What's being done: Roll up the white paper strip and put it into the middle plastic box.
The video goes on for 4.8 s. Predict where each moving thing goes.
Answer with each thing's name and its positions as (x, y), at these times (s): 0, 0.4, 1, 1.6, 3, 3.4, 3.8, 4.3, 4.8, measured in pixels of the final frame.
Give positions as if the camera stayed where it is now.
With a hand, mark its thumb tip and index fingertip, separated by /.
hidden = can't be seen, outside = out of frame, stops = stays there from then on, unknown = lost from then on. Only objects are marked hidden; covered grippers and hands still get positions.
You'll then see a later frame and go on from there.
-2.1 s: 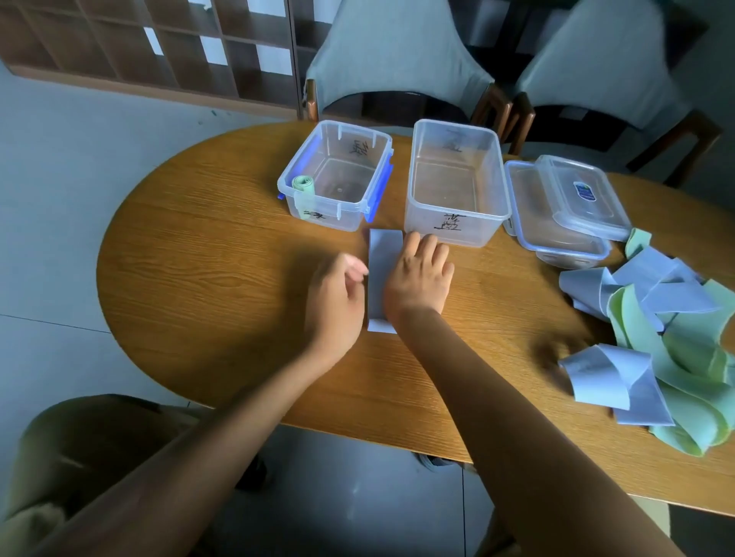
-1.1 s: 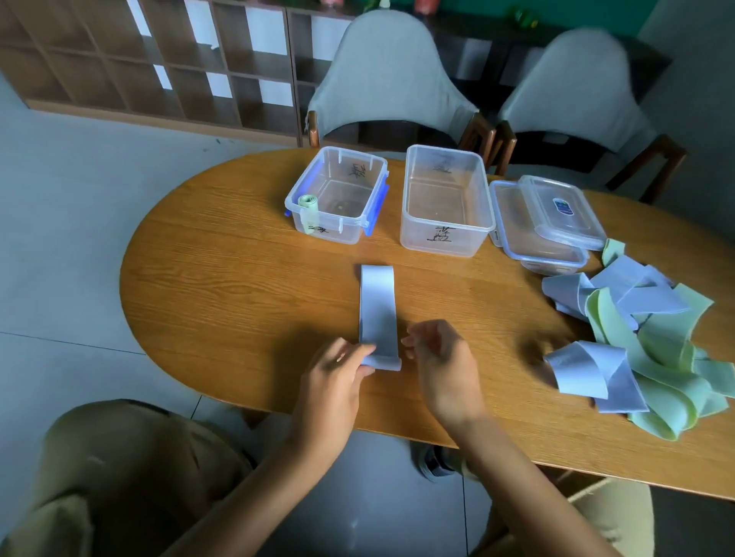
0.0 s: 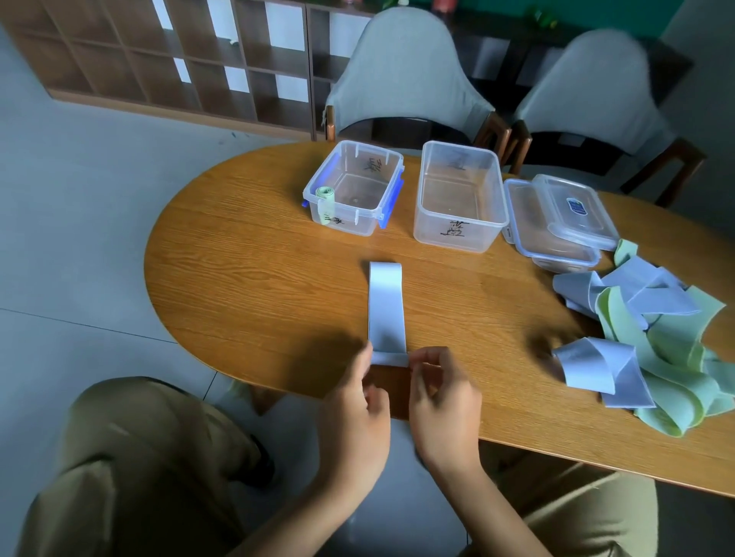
pale blue-white paper strip: (387, 317) (386, 317) (384, 313) (383, 304) (383, 287) (379, 288) (379, 285) (380, 279) (379, 273)
left hand: (370, 389)/(372, 339) (376, 398)/(373, 343) (355, 393)/(377, 346) (356, 373)/(377, 340) (370, 322)/(380, 294) (376, 329)/(380, 301) (376, 324)/(377, 294) (365, 322)/(373, 285) (366, 302)/(373, 261)
right hand: (421, 368)/(414, 360) (422, 368)/(419, 353) (418, 387)/(402, 355) (412, 353)/(399, 328) (407, 318)/(418, 289) (402, 327)/(395, 299) (406, 321)/(395, 295) (396, 304)/(393, 270) (399, 308)/(391, 273)

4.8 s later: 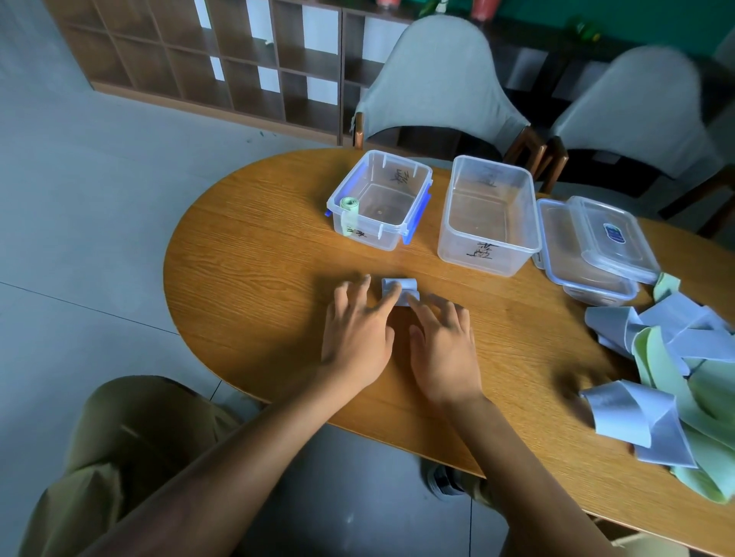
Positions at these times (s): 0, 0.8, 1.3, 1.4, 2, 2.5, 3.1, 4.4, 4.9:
pale blue-white paper strip: (401, 293) (398, 293) (398, 285) (397, 283) (397, 273) (404, 270) (475, 201) (454, 245) (455, 247)
left hand: (384, 322)/(395, 279) (391, 313)/(400, 292) (385, 302)/(386, 269) (385, 297)/(387, 265) (391, 280)/(386, 266) (396, 277)/(383, 280) (400, 277)/(386, 280) (392, 283)/(386, 280) (392, 283)/(386, 281)
right hand: (419, 331)/(413, 293) (412, 310)/(402, 294) (403, 298)/(408, 266) (397, 295)/(408, 262) (404, 278)/(399, 254) (421, 270)/(415, 262) (508, 201)/(496, 191) (466, 234)/(456, 230) (459, 237)/(454, 228)

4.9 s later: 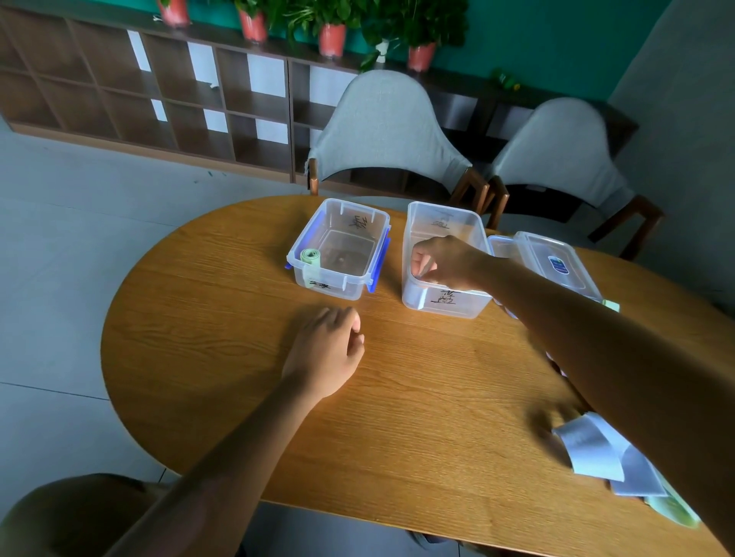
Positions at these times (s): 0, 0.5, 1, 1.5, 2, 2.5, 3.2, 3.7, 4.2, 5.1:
pale blue-white paper strip: (571, 360) (571, 360) (571, 360) (571, 360) (571, 360) (578, 361) (637, 350) (582, 303) (526, 344) (438, 360)
left hand: (360, 335)/(354, 334) (359, 335)/(354, 333) (360, 335)/(354, 333) (359, 335)/(352, 333) (359, 336)/(353, 335) (357, 339)/(351, 338) (392, 333)/(390, 326) (550, 323)/(543, 282) (518, 331)/(536, 293) (413, 228)/(418, 232)
right hand: (422, 283)/(416, 275) (428, 279)/(419, 270) (429, 267)/(419, 262) (459, 237)/(446, 240) (530, 285)/(520, 285) (583, 341)/(569, 329) (659, 260)/(647, 252) (645, 209)/(642, 206) (583, 246)/(575, 244) (448, 353)/(419, 349)

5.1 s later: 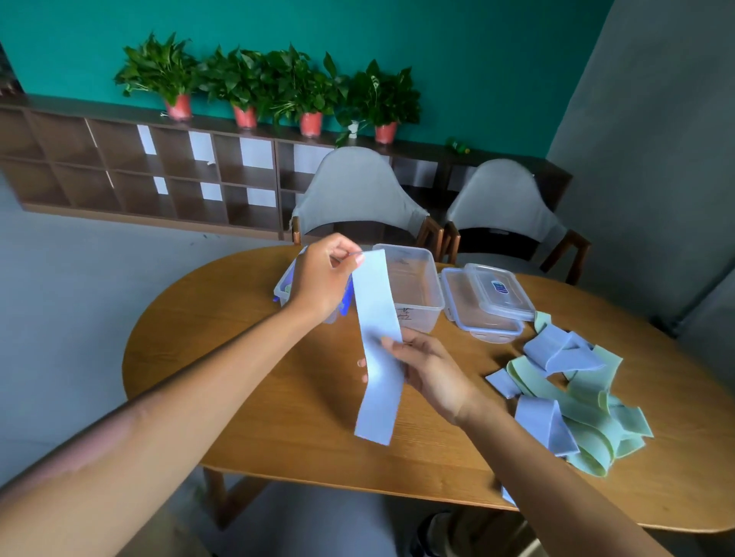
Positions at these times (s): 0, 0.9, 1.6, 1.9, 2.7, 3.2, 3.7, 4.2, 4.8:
pale blue-white paper strip: (380, 345) (373, 395) (375, 399) (374, 400) (375, 399) (374, 396) stops
left hand: (358, 256)/(361, 258) (349, 314)/(353, 319) (356, 378)/(362, 379) (373, 446)/(375, 445) (383, 477)/(378, 480) (376, 470)/(373, 465) (386, 461)/(376, 488) (386, 469)/(380, 473) (379, 461)/(369, 451)
right hand: (384, 336)/(367, 339) (393, 429)/(389, 429) (401, 444)/(396, 438) (414, 456)/(407, 457) (406, 469)/(407, 472) (407, 458)/(404, 462) (411, 467)/(411, 473) (405, 465)/(408, 469) (402, 452)/(401, 446)

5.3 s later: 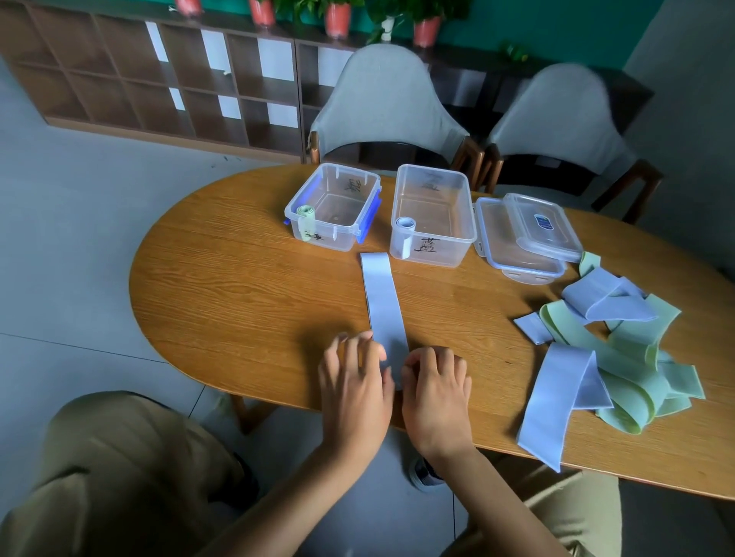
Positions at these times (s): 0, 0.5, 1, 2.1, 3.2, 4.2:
pale blue-white paper strip: (385, 318) (382, 300) (381, 285) (377, 294) (382, 316) (376, 319)
left hand: (381, 375)/(377, 363) (374, 335)/(374, 326) (363, 295)/(364, 287) (383, 336)/(378, 331) (354, 371)/(358, 332) (352, 384)/(361, 344)
right hand: (412, 366)/(411, 366) (404, 337)/(406, 328) (396, 298)/(409, 294) (404, 273)/(413, 274) (402, 370)/(398, 358) (402, 385)/(390, 359)

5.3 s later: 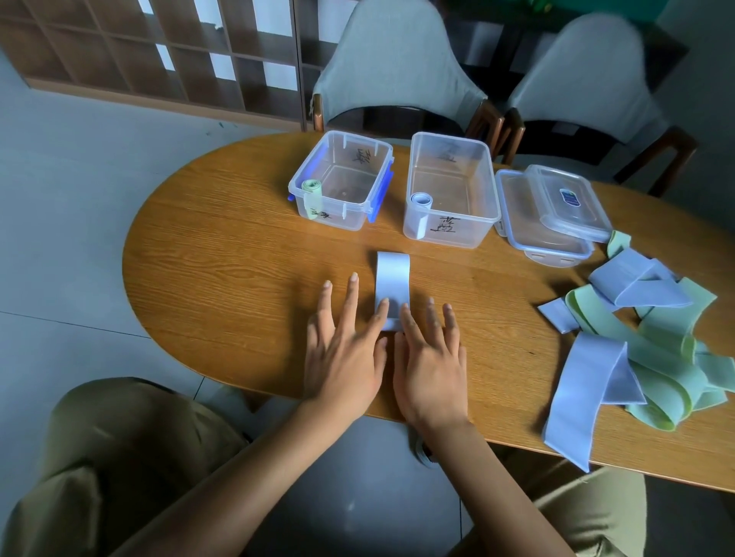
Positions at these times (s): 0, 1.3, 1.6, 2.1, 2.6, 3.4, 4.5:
pale blue-white paper strip: (393, 294) (393, 279) (393, 280) (392, 276) (392, 272) (391, 262) (391, 259)
left hand: (379, 340)/(382, 301) (383, 317)/(386, 285) (381, 315)/(379, 282) (373, 318)/(383, 278) (371, 317)/(385, 286) (370, 290)/(380, 261) (374, 283)/(382, 248)
right hand: (403, 334)/(408, 303) (407, 324)/(407, 293) (407, 325)/(406, 293) (402, 325)/(402, 291) (390, 311)/(398, 278) (401, 304)/(398, 272) (402, 286)/(402, 248)

